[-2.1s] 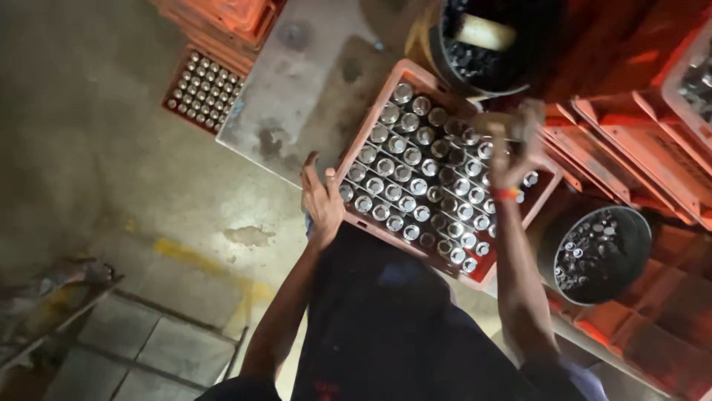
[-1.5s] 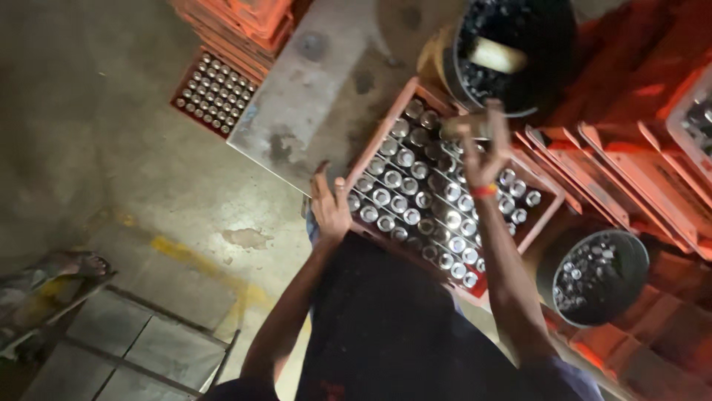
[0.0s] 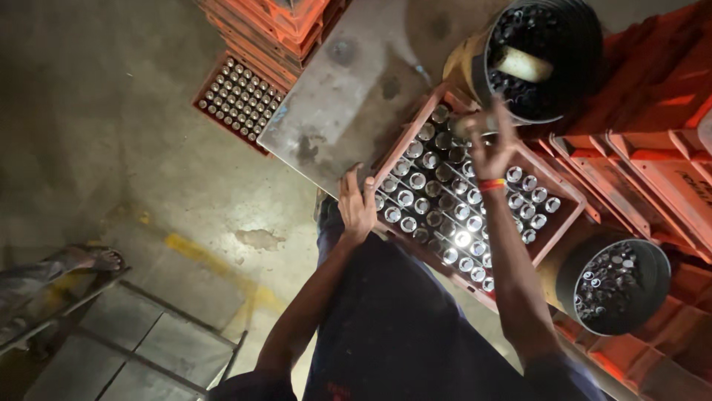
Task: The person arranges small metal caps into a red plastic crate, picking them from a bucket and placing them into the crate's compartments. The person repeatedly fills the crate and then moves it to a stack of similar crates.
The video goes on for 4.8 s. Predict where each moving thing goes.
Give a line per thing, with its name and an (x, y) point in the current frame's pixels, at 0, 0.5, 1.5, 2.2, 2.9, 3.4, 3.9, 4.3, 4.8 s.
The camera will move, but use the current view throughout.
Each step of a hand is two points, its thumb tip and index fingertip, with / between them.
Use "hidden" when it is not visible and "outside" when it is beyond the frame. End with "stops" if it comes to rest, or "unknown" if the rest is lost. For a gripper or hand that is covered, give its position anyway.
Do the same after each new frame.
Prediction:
cream cylindrical tapping tool: (476, 125) (489, 167) (424, 198) (441, 215) (427, 182) (431, 182) (434, 153) (455, 132) (497, 105)
right hand: (476, 120)/(499, 93) (470, 169)/(507, 154) (417, 207)/(432, 186) (425, 225)/(450, 208) (423, 192)/(449, 175) (421, 192)/(435, 177) (423, 154)/(439, 130) (448, 124)/(476, 98) (488, 106)/(532, 86)

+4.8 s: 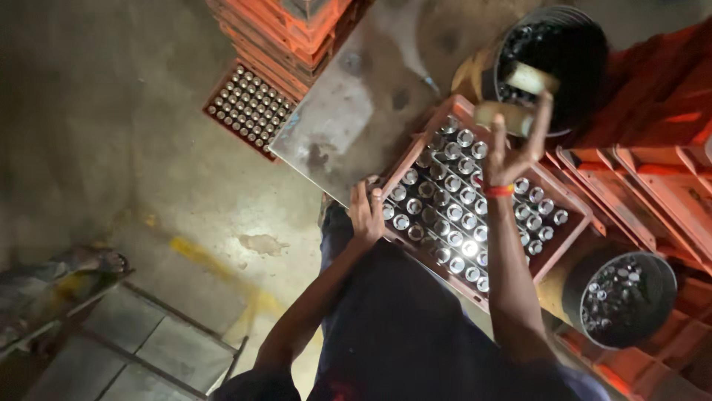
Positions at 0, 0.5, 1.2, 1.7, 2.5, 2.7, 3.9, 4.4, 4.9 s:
red plastic crate of metal parts: (475, 203) (472, 203) (480, 210) (480, 210) (480, 210) (480, 210) (466, 219) (448, 215) (461, 221)
cream cylindrical tapping tool: (504, 117) (480, 143) (456, 276) (510, 292) (357, 115) stops
yellow bucket of metal caps: (620, 297) (620, 297) (620, 297) (620, 297) (578, 275) (594, 285) (350, 93) (369, 95) (369, 95)
left hand: (375, 190)/(372, 178) (372, 186)/(368, 175) (471, 254)/(469, 261) (535, 299)/(514, 274) (488, 292)/(487, 279) (479, 288)/(478, 274) (302, 149)/(284, 127) (317, 191)/(329, 185) (316, 195)/(333, 183)
right hand: (495, 118)/(539, 99) (477, 142)/(492, 121) (571, 286)/(573, 273) (588, 339)/(596, 332) (534, 294)/(519, 284) (552, 313)/(545, 298) (526, 270)/(550, 273) (492, 255)/(488, 261) (486, 263)/(477, 265)

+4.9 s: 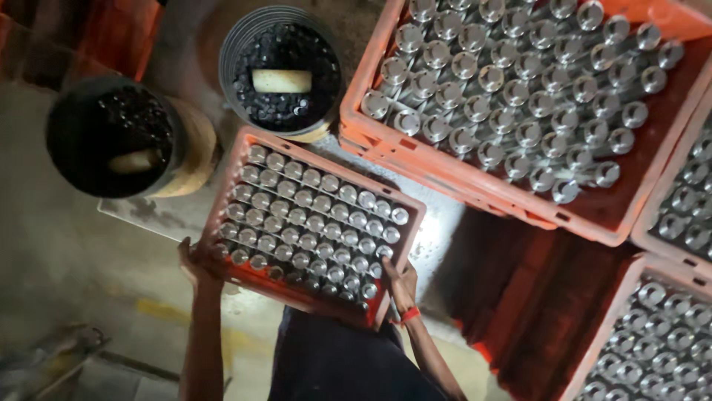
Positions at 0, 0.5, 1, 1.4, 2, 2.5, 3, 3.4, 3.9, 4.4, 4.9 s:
red plastic crate of metal parts: (311, 227) (399, 244) (397, 251) (396, 249) (398, 255) (387, 257) stops
left hand: (178, 238)/(202, 221) (294, 241)/(308, 230) (287, 251)/(295, 234) (279, 250)/(291, 235) (255, 265)/(259, 257) (277, 329)/(279, 339) (249, 234)/(249, 229) (348, 188)/(330, 166) (354, 162)/(332, 165) (357, 159)/(334, 162) (343, 171)/(328, 169)
right hand: (385, 257)/(386, 260) (435, 288)/(464, 273) (423, 293)/(448, 277) (415, 289)/(436, 271) (396, 273)/(416, 254) (365, 264)/(380, 238) (379, 241)/(396, 232) (403, 255)/(424, 251) (396, 249)/(410, 244) stops

